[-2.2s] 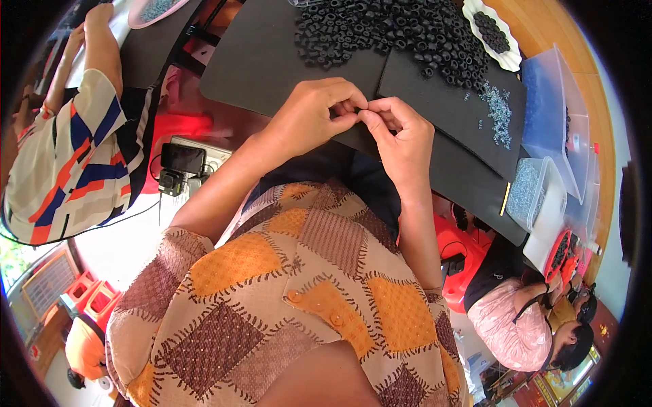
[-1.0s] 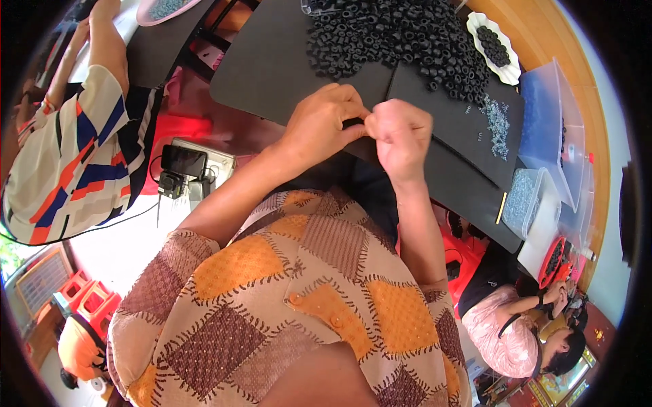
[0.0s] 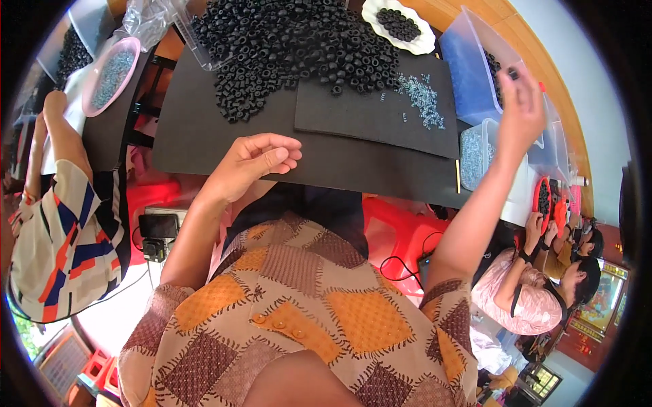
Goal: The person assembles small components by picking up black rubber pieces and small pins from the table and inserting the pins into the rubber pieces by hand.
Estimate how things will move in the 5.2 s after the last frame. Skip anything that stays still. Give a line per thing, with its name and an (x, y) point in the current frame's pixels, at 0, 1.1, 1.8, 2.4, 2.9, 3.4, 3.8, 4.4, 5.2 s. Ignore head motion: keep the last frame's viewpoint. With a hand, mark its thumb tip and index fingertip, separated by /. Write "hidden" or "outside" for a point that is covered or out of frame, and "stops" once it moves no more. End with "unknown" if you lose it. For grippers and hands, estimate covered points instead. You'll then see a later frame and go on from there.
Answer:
black rubber piece: hidden hidden (274, 132) (280, 129) (266, 130) (257, 130) (259, 130) (284, 132) (279, 137)
small silvery-blue pin: hidden hidden hidden (281, 126) (267, 134) (259, 130) (260, 129) (287, 132) hidden
small black insert: hidden hidden hidden hidden hidden (279, 85) (294, 100) (301, 127) (286, 137)
left hand: (282, 150)/(294, 147) (286, 146)/(293, 128) (263, 135)/(274, 119) (271, 136)/(279, 119) (256, 136)/(264, 121) (247, 137)/(252, 123) (251, 137)/(256, 120) (274, 140)/(282, 123) (275, 145)/(278, 129)
right hand: (489, 75)/(502, 65) (295, 148)/(292, 134) (382, 96)/(384, 89) (289, 129)/(289, 124) (279, 132)/(275, 127) (277, 90)/(274, 82) (296, 106)/(292, 98) (305, 135)/(305, 126) (289, 144)/(292, 135)

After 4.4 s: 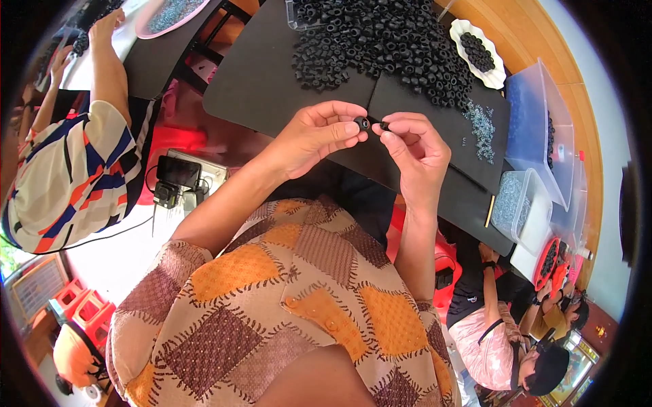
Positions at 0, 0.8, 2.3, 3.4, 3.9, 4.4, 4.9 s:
black rubber piece: (362, 123) (355, 126) (348, 131) (351, 125) stops
small black insert: (384, 125) (363, 128) hidden (357, 131) hidden hidden hidden
left hand: (351, 127)/(362, 113) (349, 133)/(355, 116) (345, 134)/(349, 118) stops
right hand: (384, 134)/(389, 126) (363, 137)/(370, 129) (355, 135)/(357, 124) (361, 137)/(362, 128) (357, 133)/(360, 127) (350, 136)/(355, 133) (349, 132)/(356, 125)

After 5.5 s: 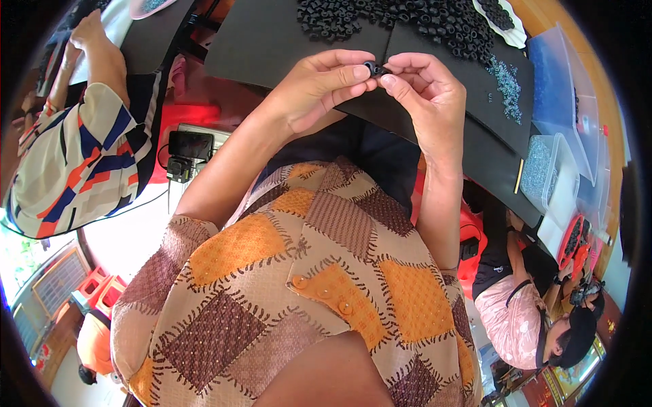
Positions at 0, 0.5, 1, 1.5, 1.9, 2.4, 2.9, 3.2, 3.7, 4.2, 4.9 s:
black rubber piece: (371, 69) (376, 69) (370, 73) (366, 76) (359, 81) (363, 87) (362, 84) (359, 83) (351, 83) stops
left hand: (356, 68)/(368, 58) (360, 69)/(371, 59) (365, 80)/(369, 63) (357, 82)/(365, 69) (354, 85)/(359, 74) (355, 90)/(362, 79) (359, 88)/(364, 76) (358, 89)/(361, 74) (350, 91)/(352, 77) stops
right hand: (386, 76)/(387, 64) (390, 79)/(393, 69) (380, 83)/(385, 77) (371, 85)/(379, 80) (366, 87)/(374, 79) (369, 91)/(375, 83) (370, 86)/(372, 84) (368, 85)/(371, 84) (361, 85)/(364, 82) (425, 76)/(423, 101) (398, 64)/(406, 94)

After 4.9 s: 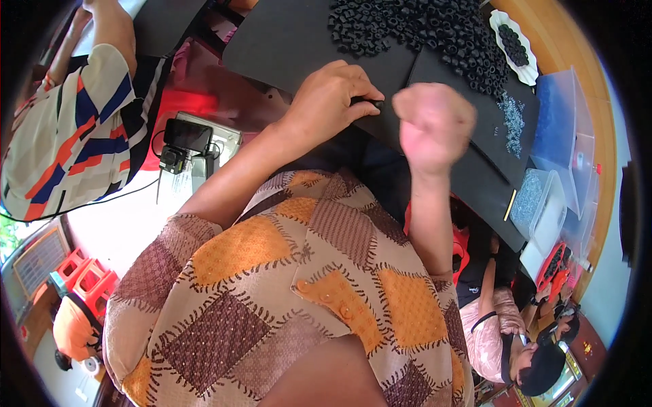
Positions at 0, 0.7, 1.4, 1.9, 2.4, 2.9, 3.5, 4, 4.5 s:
black rubber piece: (376, 104) (395, 93) (403, 98) (400, 101) (400, 108) (397, 118) (394, 128) (393, 132) (395, 127)
left hand: (374, 109)/(377, 96) (386, 91)/(395, 93) (390, 95)/(403, 87) (386, 101)/(400, 87) (394, 110)/(402, 98) (391, 117)/(400, 95) (392, 136)/(399, 105) (393, 141)/(397, 109) (388, 126)/(390, 102)
right hand: (435, 100)/(434, 127) (389, 106)/(400, 86) (406, 109)/(413, 101) (405, 110)/(411, 103) (402, 116)/(406, 123) (404, 123)/(399, 103) (386, 137)/(383, 118) (394, 136)/(383, 122) (389, 133)/(389, 119)

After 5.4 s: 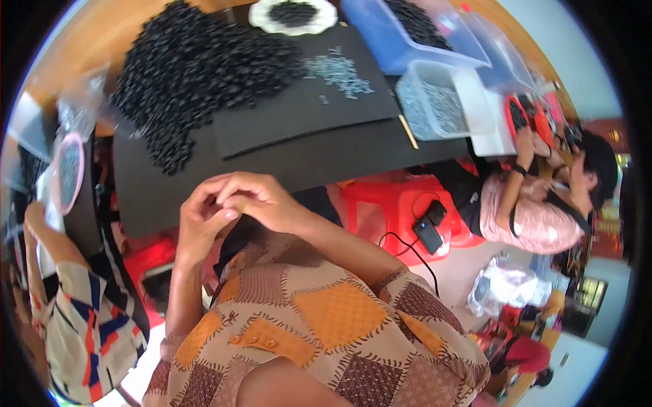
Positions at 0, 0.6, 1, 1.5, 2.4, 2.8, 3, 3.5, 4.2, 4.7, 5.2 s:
black rubber piece: hidden hidden hidden hidden (223, 212) (222, 222) (220, 224) (226, 233) hidden hidden hidden
left hand: (237, 211)/(232, 183) (229, 213)/(222, 183) (222, 210)/(215, 176) (224, 211)/(216, 195) (216, 217)/(212, 211) (222, 223)/(216, 218) (221, 226)/(215, 220) (222, 233)/(215, 226) (232, 224)/(229, 217) (235, 228)/(230, 223) (239, 227)/(230, 225)
right hand: (227, 203)/(225, 204) (223, 206)/(223, 206) (223, 202)/(222, 201) (223, 210)/(227, 196) (225, 220)/(230, 211) (229, 226)/(232, 221) (228, 229)/(231, 226) (230, 235)/(233, 232) (233, 219)/(239, 216) (235, 221)/(238, 220) (241, 218)/(245, 216)

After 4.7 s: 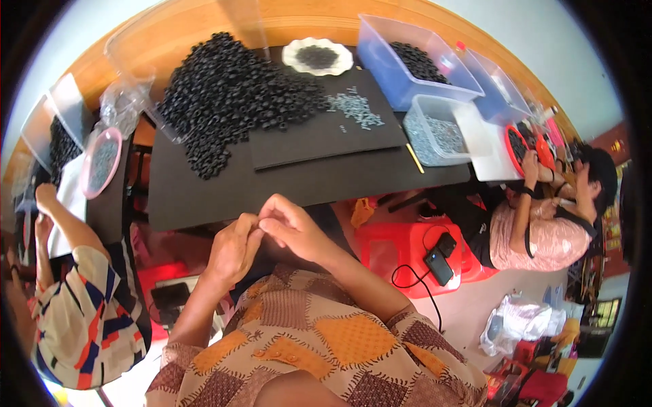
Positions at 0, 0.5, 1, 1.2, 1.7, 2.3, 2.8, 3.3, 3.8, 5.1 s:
black rubber piece: hidden hidden (268, 222) (270, 219) (267, 225) (272, 209) (269, 209) (266, 219) (267, 229) (267, 228)
left hand: (260, 231)/(256, 226) (264, 230)/(256, 228) (266, 231)/(260, 232) (265, 227)/(268, 235) (268, 231)/(267, 238) (268, 219)/(264, 210) (265, 216)/(263, 213) (265, 226)/(255, 222) (263, 235)/(257, 235) (260, 232)/(263, 227)
right hand: (262, 222)/(265, 222) (267, 220)/(271, 219) (270, 223)/(273, 219) (274, 220)/(275, 214) (273, 225)/(269, 222) (275, 206)/(275, 203) (272, 211)/(270, 205) (273, 219)/(275, 212) (270, 228)/(273, 226) (271, 230)/(265, 224)

